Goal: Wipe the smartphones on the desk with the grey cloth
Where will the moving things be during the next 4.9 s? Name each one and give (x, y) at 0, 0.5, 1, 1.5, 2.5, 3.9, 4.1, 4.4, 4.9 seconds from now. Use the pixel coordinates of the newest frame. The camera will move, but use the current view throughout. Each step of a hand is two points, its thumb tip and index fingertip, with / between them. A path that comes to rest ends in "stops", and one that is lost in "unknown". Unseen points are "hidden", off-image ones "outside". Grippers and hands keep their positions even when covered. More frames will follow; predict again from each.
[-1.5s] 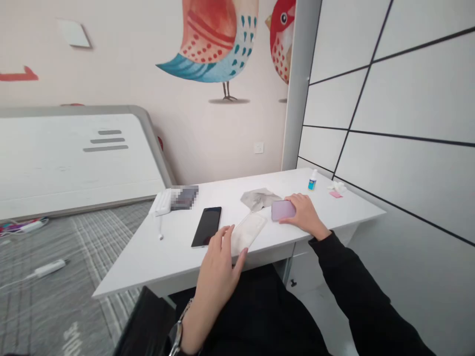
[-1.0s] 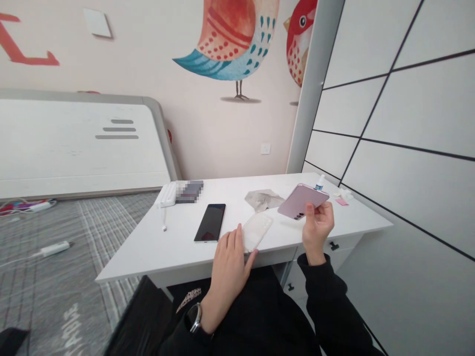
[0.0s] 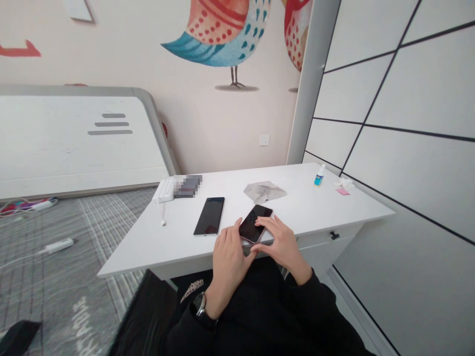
lilac smartphone: (255, 223) (258, 237) (261, 247) (260, 251) (260, 251) (255, 234) (259, 228) (266, 220) (263, 223)
grey cloth: (264, 191) (264, 191) (264, 191) (264, 191) (264, 191) (261, 190) (273, 182) (278, 190) (281, 198)
left hand: (252, 244)/(242, 220) (261, 260)/(249, 233) (255, 266)/(252, 285) (256, 266)/(251, 287) (257, 278)/(244, 247) (252, 251)/(241, 224) (262, 242)/(247, 215) (271, 227)/(260, 204) (258, 238)/(245, 209)
right hand: (251, 243)/(255, 224) (273, 258)/(263, 251) (269, 272)/(262, 252) (265, 272)/(260, 254) (273, 249)/(252, 243) (267, 188)/(270, 189) (280, 176)/(281, 181) (288, 175)/(283, 179) (288, 202)/(275, 193)

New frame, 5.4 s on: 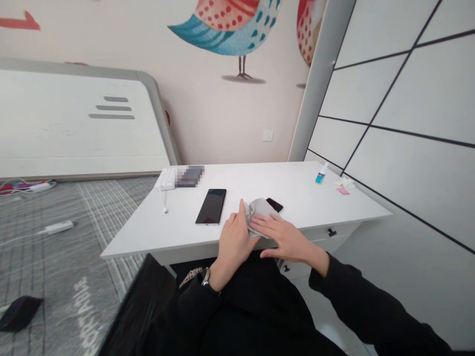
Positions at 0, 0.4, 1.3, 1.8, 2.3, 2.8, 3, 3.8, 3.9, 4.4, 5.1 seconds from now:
lilac smartphone: (272, 207) (257, 218) (272, 205) (255, 225) (274, 205) (255, 226) (253, 228) (254, 222) (272, 207) (257, 217) (214, 208)
grey cloth: (260, 215) (268, 200) (260, 215) (265, 205) (260, 212) (267, 208) (265, 206) (267, 207) (261, 219) (272, 200) (257, 212)
left hand: (261, 229)/(242, 199) (262, 229)/(243, 199) (259, 229)/(244, 201) (255, 229)/(244, 201) (258, 229)/(243, 201) (259, 230)/(243, 200) (259, 229)/(244, 201) (259, 230)/(244, 201) (258, 229)/(244, 202) (261, 230)/(245, 201) (213, 214)/(196, 193)
right hand: (260, 246)/(253, 215) (260, 229)/(257, 207) (260, 250)/(255, 216) (254, 235)/(254, 208) (253, 240)/(251, 211) (257, 232)/(257, 208) (256, 231)/(256, 208) (255, 240)/(255, 210) (256, 248)/(251, 214) (259, 231)/(258, 207) (270, 220)/(255, 213)

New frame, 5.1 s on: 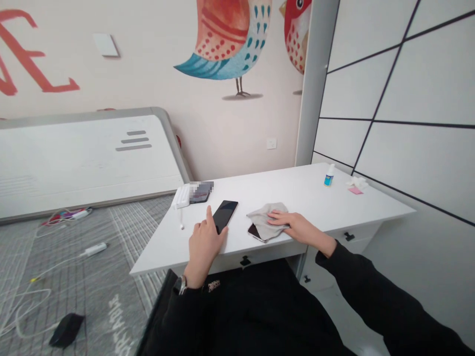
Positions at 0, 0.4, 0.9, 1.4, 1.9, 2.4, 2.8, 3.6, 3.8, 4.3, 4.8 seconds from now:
black smartphone: (223, 217) (210, 223) (227, 220) (266, 223) (273, 217) (280, 211) stops
grey cloth: (267, 221) (245, 219) (266, 200) (295, 192) (263, 223) (262, 223) (258, 226) (255, 222) stops
left hand: (225, 227)/(208, 208) (211, 234)/(195, 215) (227, 237)/(213, 213) (265, 238)/(257, 219) (265, 239)/(247, 212) (258, 238)/(252, 207) (198, 177)/(197, 179) (194, 180)/(195, 186) (195, 180)/(197, 187) (197, 182)/(197, 190) (197, 190)/(195, 197)
right hand: (281, 227)/(265, 222) (260, 222)/(245, 224) (270, 193)/(267, 192) (292, 201)/(287, 191) (261, 243)/(259, 216) (260, 241)/(254, 220) (258, 252)/(252, 216) (261, 250)/(251, 218) (260, 249)/(251, 217) (259, 244)/(250, 215) (259, 248)/(251, 215)

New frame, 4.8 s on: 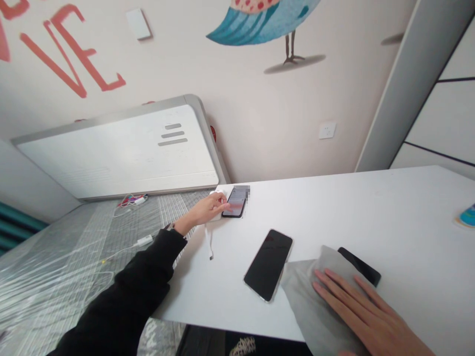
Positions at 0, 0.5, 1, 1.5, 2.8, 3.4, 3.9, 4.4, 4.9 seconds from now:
left hand: (231, 205)/(229, 211) (234, 212)/(231, 217) (225, 195)/(228, 201) (227, 194)/(230, 199) (226, 196)/(226, 206) stops

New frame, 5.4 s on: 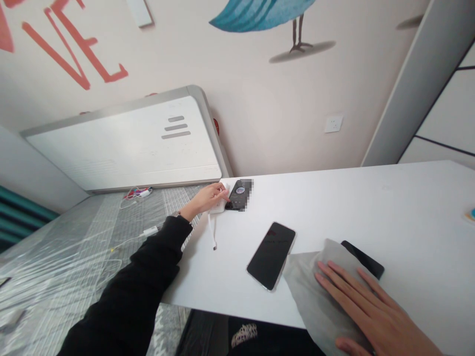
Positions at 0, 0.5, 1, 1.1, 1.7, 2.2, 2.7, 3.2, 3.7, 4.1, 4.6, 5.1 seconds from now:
black smartphone: (363, 259) (363, 259) (363, 259) (363, 259) (363, 259) (363, 259) (366, 259) (360, 263) (316, 279) (318, 283) (359, 265) (322, 282)
grey cloth: (327, 290) (327, 291) (327, 291) (327, 291) (329, 293) (328, 290) (333, 287) (333, 292) (359, 285) (362, 286) (348, 313) (358, 278)
left hand: (229, 190)/(229, 201) (235, 195)/(233, 202) (235, 193)/(235, 202) (232, 187)/(234, 197) (250, 211)/(251, 209) (319, 354)/(312, 308) (337, 337)/(323, 280) (330, 324)/(317, 270) (327, 320)/(313, 268) (337, 323)/(315, 270) (333, 321)/(315, 271) (344, 329)/(316, 274)
right hand: (331, 334)/(322, 278) (332, 334)/(323, 278) (331, 332)/(324, 277) (332, 332)/(323, 278) (331, 334)/(322, 279) (330, 316)/(322, 274) (340, 304)/(317, 274) (333, 338)/(321, 274) (348, 340)/(337, 275) (345, 334)/(346, 268) outside/(325, 292) (346, 325)/(342, 267)

